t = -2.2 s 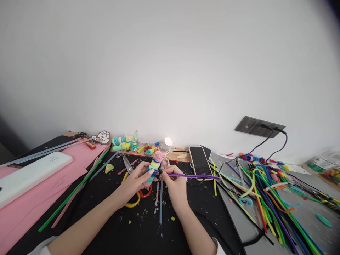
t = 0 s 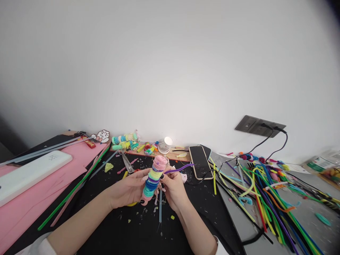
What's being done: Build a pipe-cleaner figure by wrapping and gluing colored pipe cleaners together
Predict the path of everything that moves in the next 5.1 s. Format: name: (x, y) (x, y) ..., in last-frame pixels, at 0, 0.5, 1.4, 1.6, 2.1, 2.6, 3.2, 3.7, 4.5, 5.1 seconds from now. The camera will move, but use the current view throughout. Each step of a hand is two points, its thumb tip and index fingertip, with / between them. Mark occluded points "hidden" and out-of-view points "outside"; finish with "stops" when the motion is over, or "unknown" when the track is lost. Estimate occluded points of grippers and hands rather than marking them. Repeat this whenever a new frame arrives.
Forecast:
multicolored striped pipe-cleaner figure: (154, 178) (154, 181) (153, 183) (153, 183) (153, 182) (152, 185) (155, 168) (155, 168) (153, 167) (149, 158)
purple pipe cleaner: (178, 170) (179, 171) (178, 172) (178, 172) (178, 172) (178, 171) (179, 168) (184, 173) (184, 189) (158, 185)
left hand: (149, 178)/(159, 174) (149, 181)/(158, 179) (146, 184)/(158, 180) (147, 184)/(158, 179) (146, 183)/(158, 179) (146, 186)/(160, 179) (151, 169)/(157, 169) (153, 167)/(159, 171) (154, 174)/(152, 167) (150, 164)/(150, 161)
right hand: (159, 174)/(162, 176) (160, 176)/(162, 177) (158, 178)/(161, 178) (158, 179)/(161, 178) (158, 178)/(160, 179) (158, 179)/(161, 180) (163, 168)/(165, 171) (159, 170)/(163, 171) (160, 174)/(159, 177) (162, 179)/(159, 166)

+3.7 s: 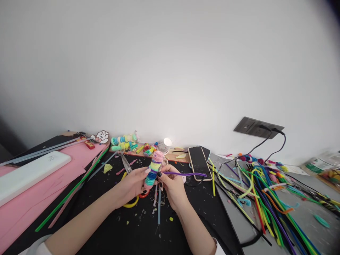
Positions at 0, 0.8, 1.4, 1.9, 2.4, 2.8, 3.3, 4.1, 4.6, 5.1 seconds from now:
multicolored striped pipe-cleaner figure: (154, 169) (152, 168) (148, 159) (143, 159) stops
purple pipe cleaner: (183, 174) (183, 190) (157, 186) (105, 150) (106, 150) (107, 153) (108, 153) (104, 152) stops
left hand: (152, 169)/(158, 172) (153, 175)/(151, 168) (149, 165)/(149, 162) (141, 159)/(145, 160) (140, 159)/(141, 163) stops
right hand: (158, 172)/(162, 172) (159, 175)/(158, 178) (161, 180)/(158, 167) (169, 175)/(169, 166) (161, 176)/(160, 173) (159, 176)/(157, 172) (159, 176)/(157, 170) (161, 174)/(159, 169) (162, 175)/(160, 174) (162, 176)/(160, 173)

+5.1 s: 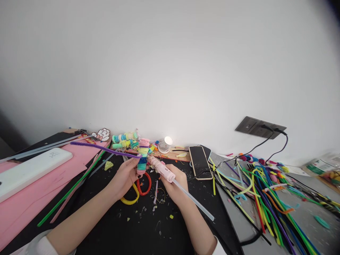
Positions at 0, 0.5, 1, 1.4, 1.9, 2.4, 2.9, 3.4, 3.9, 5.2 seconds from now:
multicolored striped pipe-cleaner figure: (143, 157) (143, 157) (144, 156) (143, 156) (143, 157) (143, 157) (144, 157) (148, 158) (155, 162) (155, 166)
purple pipe cleaner: (106, 149) (104, 153) (108, 165) (106, 163) (101, 161) (99, 158) (100, 158) (121, 186) (181, 195) (182, 191)
pink hot glue gun: (162, 169) (165, 166) (163, 170) (163, 169) (166, 166) (167, 167) (169, 163) (165, 168) (170, 169) (170, 169)
left hand: (141, 157)/(142, 162) (141, 157)/(144, 160) (144, 161)/(141, 161) (144, 159)/(143, 160) (144, 160)/(143, 162) (143, 158)/(143, 164) (145, 161)/(147, 160) (149, 161)/(148, 161) (152, 168)/(151, 164) (152, 165)/(150, 161)
right hand: (162, 175)/(161, 171) (164, 172)/(163, 169) (161, 176)/(160, 172) (161, 175)/(160, 172) (163, 172)/(163, 171) (162, 172)/(160, 170) (168, 169)/(167, 166) (166, 175)/(166, 162) (160, 175)/(161, 183) (161, 172)/(162, 182)

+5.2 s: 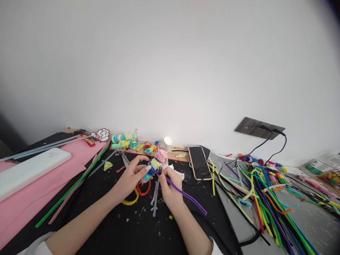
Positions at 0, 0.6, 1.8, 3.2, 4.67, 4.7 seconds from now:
purple pipe cleaner: (182, 192) (183, 182) (182, 183) (180, 190) (179, 187) (179, 187)
left hand: (152, 166)/(150, 162) (152, 166)/(152, 169) (155, 173)/(154, 172) (153, 177)/(158, 171) (155, 175)/(160, 168) (156, 175)/(160, 168)

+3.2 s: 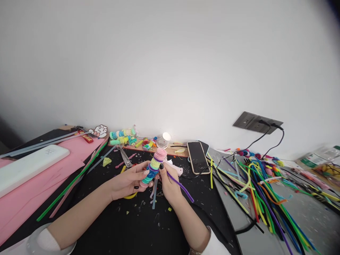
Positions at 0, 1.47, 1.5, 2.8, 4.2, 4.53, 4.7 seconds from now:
multicolored striped pipe-cleaner figure: (154, 167) (154, 165) (154, 165) (150, 163) (152, 162) stops
purple pipe cleaner: (178, 183) (177, 181) (177, 181) (171, 190) (173, 184) (174, 186) (171, 190)
left hand: (151, 172)/(157, 165) (154, 169)/(159, 163) (154, 170)/(159, 163) (153, 170)/(153, 157) (154, 170)/(155, 161) (152, 168)/(153, 161) (152, 168)/(152, 161)
right hand: (161, 165)/(159, 177) (162, 164)/(162, 176) (161, 164)/(162, 177) (155, 173)/(154, 175) (160, 166)/(159, 175) (160, 167)/(158, 175) (157, 169)/(155, 177)

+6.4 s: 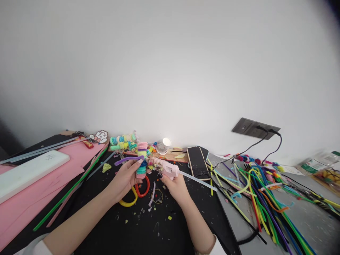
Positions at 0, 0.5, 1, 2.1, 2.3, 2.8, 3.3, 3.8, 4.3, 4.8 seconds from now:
multicolored striped pipe-cleaner figure: (142, 159) (142, 159) (142, 158) (142, 158) (142, 158) (142, 158) (142, 158) (142, 158) (146, 158) (151, 164)
purple pipe cleaner: (128, 159) (125, 158) (115, 161) (123, 171) (121, 169) (126, 172) (122, 171) (120, 171) (155, 190) (175, 183)
left hand: (144, 161)/(145, 161) (144, 161)/(144, 161) (142, 161)/(143, 160) (143, 161)/(143, 159) (143, 162)/(144, 159) (144, 162)/(143, 159) (144, 162)/(143, 159) (143, 162)/(144, 159) (147, 167)/(144, 158) (153, 173)/(151, 165)
right hand: (159, 174)/(156, 161) (160, 173)/(158, 161) (161, 172)/(159, 161) (160, 174)/(157, 163) (161, 173)/(158, 162) (160, 174)/(157, 164) (162, 172)/(159, 162) (168, 171)/(167, 169) (153, 182)/(156, 172) (161, 172)/(161, 183)

